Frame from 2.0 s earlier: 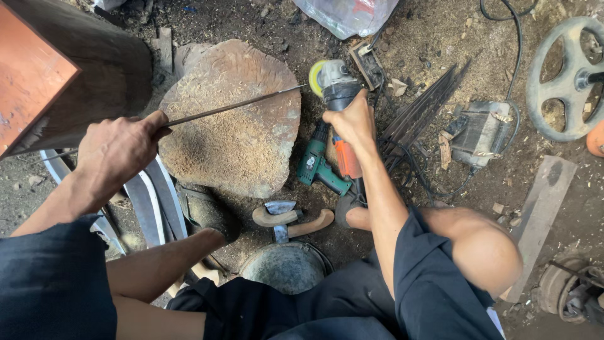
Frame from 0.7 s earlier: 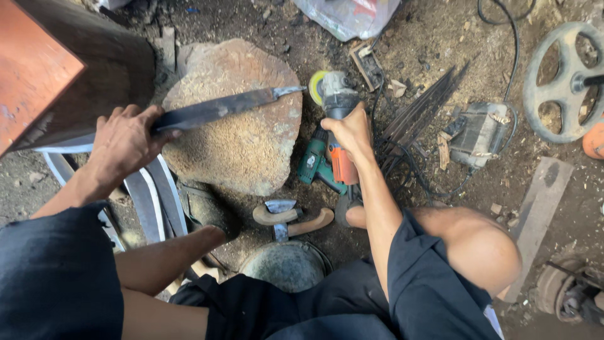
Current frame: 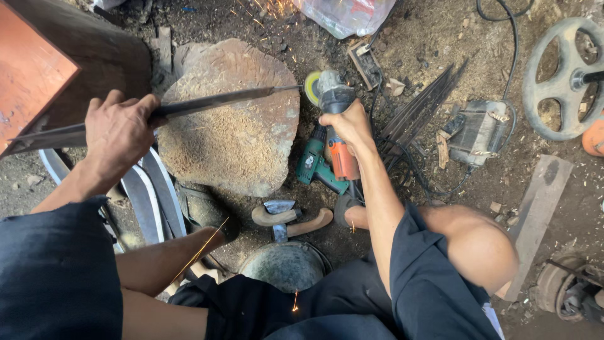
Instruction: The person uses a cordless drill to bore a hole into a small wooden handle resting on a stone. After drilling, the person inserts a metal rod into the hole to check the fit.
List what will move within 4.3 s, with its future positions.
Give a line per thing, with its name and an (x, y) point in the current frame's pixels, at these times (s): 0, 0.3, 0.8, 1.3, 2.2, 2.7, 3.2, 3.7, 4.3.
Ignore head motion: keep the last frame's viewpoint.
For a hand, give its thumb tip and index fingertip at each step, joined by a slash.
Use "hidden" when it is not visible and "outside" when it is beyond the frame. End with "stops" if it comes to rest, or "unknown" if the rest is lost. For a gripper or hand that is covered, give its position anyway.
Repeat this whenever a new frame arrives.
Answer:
long curved steel blade: (162, 111) (165, 110) (166, 105) (165, 104) (189, 108) (189, 108) (207, 105) (240, 146) (240, 146)
orange and black angle grinder: (339, 125) (336, 125) (344, 128) (342, 124) (394, 130) (451, 143) (433, 154) (425, 154) (443, 160)
left hand: (160, 118)/(156, 115) (153, 116)/(159, 113) (140, 112)/(159, 105) (162, 120)/(154, 95) (345, 176)/(359, 145) (388, 190)/(391, 149) (238, 105)/(233, 79) (286, 167)/(285, 164) (258, 208)/(238, 213)
right hand: (322, 122)/(329, 108) (323, 122)/(328, 109) (325, 123)/(339, 106) (324, 121)/(336, 105) (367, 100)/(356, 103) (401, 133)/(393, 132) (411, 163)/(418, 154) (407, 160)/(417, 154) (336, 170)/(336, 142)

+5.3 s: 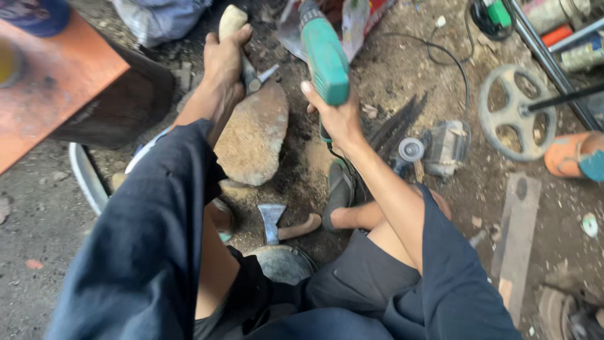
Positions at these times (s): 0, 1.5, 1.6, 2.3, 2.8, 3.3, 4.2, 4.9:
green power drill: (324, 57) (267, 121) (270, 124) (280, 128) (282, 124) (278, 124) (346, 71) (287, 102)
curved wooden handle: (236, 45) hidden (199, 23) (197, 22) (199, 19) (194, 10) (247, 112) hidden
thin gold drill bit: hidden (215, 46) (214, 46) (224, 59) (228, 57) (224, 54) outside (205, 15)
right hand: (304, 91)/(316, 80) (276, 162)/(285, 129) (278, 165)/(289, 130) (285, 167)/(297, 125) (281, 163)/(288, 129) (280, 165)/(293, 121) (327, 106)/(334, 84) (289, 123)/(310, 89)

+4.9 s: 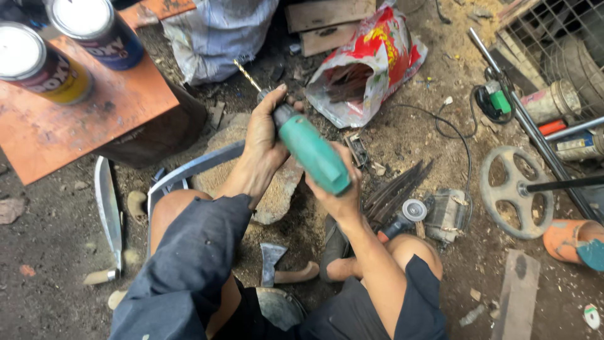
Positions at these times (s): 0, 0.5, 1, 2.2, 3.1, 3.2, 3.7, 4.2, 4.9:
green power drill: (310, 151) (294, 174) (293, 166) (342, 110) (409, 133) (418, 132) (371, 154) (313, 195) (307, 197)
thin gold drill bit: (247, 76) (257, 61) (242, 68) (269, 183) stops
thick gold drill bit: hidden hidden hidden hidden hidden hidden (307, 112) (278, 73) (276, 65)
left hand: (281, 84)/(288, 95) (291, 98)/(293, 100) (257, 74)/(273, 92) (417, 257)/(422, 250) (295, 228)/(294, 227) (295, 220)/(295, 219) (309, 125)/(310, 120) (279, 69)/(284, 77) (285, 79)/(292, 81)
right hand: (307, 169)/(329, 141) (293, 202)/(298, 170) (295, 200)/(297, 174) (331, 135)/(327, 124) (376, 150)/(380, 128) (386, 155)/(394, 128) (358, 197)/(406, 144) (322, 210)/(344, 174) (318, 202)/(332, 176)

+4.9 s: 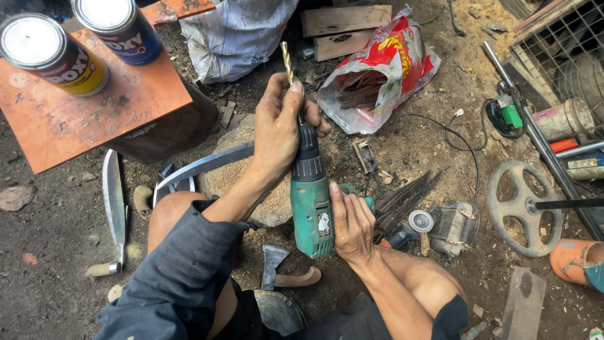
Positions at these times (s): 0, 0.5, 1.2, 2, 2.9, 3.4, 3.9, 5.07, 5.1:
green power drill: (311, 203) (310, 200) (309, 200) (315, 191) (317, 226) (313, 189) (343, 150) (330, 182) (329, 182)
curved wooden handle: (265, 162) (265, 162) (265, 162) (265, 162) (265, 162) (265, 162) (271, 156) (267, 58) (266, 59)
thick gold drill bit: (289, 70) (294, 73) (292, 71) (330, 76) (385, 145) (315, 106) (320, 92) (298, 104) (297, 104)
left hand: (297, 84)/(303, 87) (301, 84)/(302, 96) (301, 84)/(302, 94) (349, 140)/(340, 138) (358, 213)/(356, 206) (332, 145)/(325, 147) (274, 146)/(267, 129) (251, 49)/(269, 57) (251, 49)/(269, 56)
right hand: (321, 209)/(338, 183) (322, 207)/(337, 178) (315, 207)/(332, 177) (325, 203)/(342, 177) (347, 178)/(353, 175) (368, 181)/(348, 135) (329, 177)/(330, 164) (319, 208)/(326, 193) (319, 208)/(326, 193)

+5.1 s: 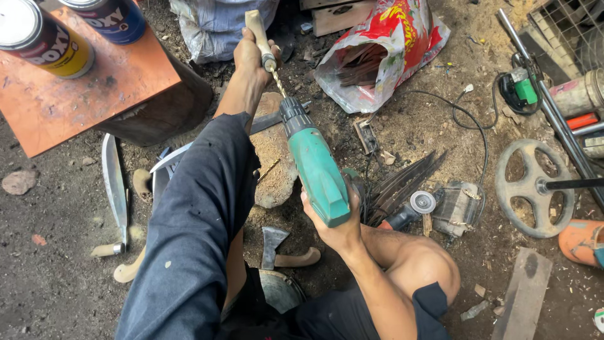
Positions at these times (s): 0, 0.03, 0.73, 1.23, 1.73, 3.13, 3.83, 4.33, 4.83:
green power drill: (316, 168) (316, 168) (313, 167) (308, 169) (302, 174) (296, 181) (289, 195) (321, 172) (336, 161)
curved wooden handle: (260, 38) (259, 38) (258, 37) (258, 35) (262, 38) (252, 35) (240, 26) (235, 28) (225, 36)
thick gold drill bit: (279, 84) (279, 84) (276, 83) (275, 84) (270, 87) (264, 89) (257, 106) (264, 85) (265, 86)
left hand: (241, 28)/(261, 36) (241, 28)/(261, 36) (236, 23)/(258, 32) (269, 28)/(257, 27) (274, 32)/(263, 23) (266, 29)/(249, 9) (248, 32)/outside (243, 22)/(213, 8) (233, 24)/(196, 10)
right hand: (304, 196)/(312, 180) (304, 196)/(312, 180) (302, 196)/(313, 178) (299, 201)/(314, 172) (299, 206)/(314, 167) (297, 210)/(313, 166) (312, 208)/(311, 171) (312, 203)/(335, 168) (326, 190)/(348, 148)

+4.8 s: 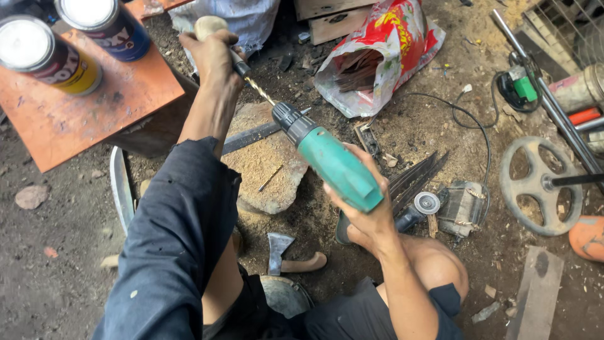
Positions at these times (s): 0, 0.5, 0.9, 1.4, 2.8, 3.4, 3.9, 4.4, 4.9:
green power drill: (332, 162) (366, 162) (376, 159) (361, 150) (310, 179) (314, 176) (316, 175) (312, 174) (360, 151)
curved wooden handle: (223, 45) (206, 35) (238, 39) (280, 154) stops
thick gold drill bit: (261, 92) (287, 82) (308, 76) (304, 72) (288, 86) (299, 83) (295, 75) (287, 72) (308, 181)
left hand: (230, 34)/(195, 22) (202, 11)/(204, 12) (238, 27)/(238, 30) (270, 162)/(274, 138) (299, 83)/(299, 92) (322, 106)/(318, 107) (322, 100)/(314, 98) (305, 83)/(311, 101) (309, 189)/(298, 200)
right hand: (323, 190)/(343, 149) (350, 194)/(347, 169) (357, 188)/(360, 160) (341, 180)/(346, 153) (335, 195)/(332, 157) (333, 186)/(338, 156) (326, 189)/(340, 146) (317, 192)/(334, 149) (351, 179)/(384, 139)

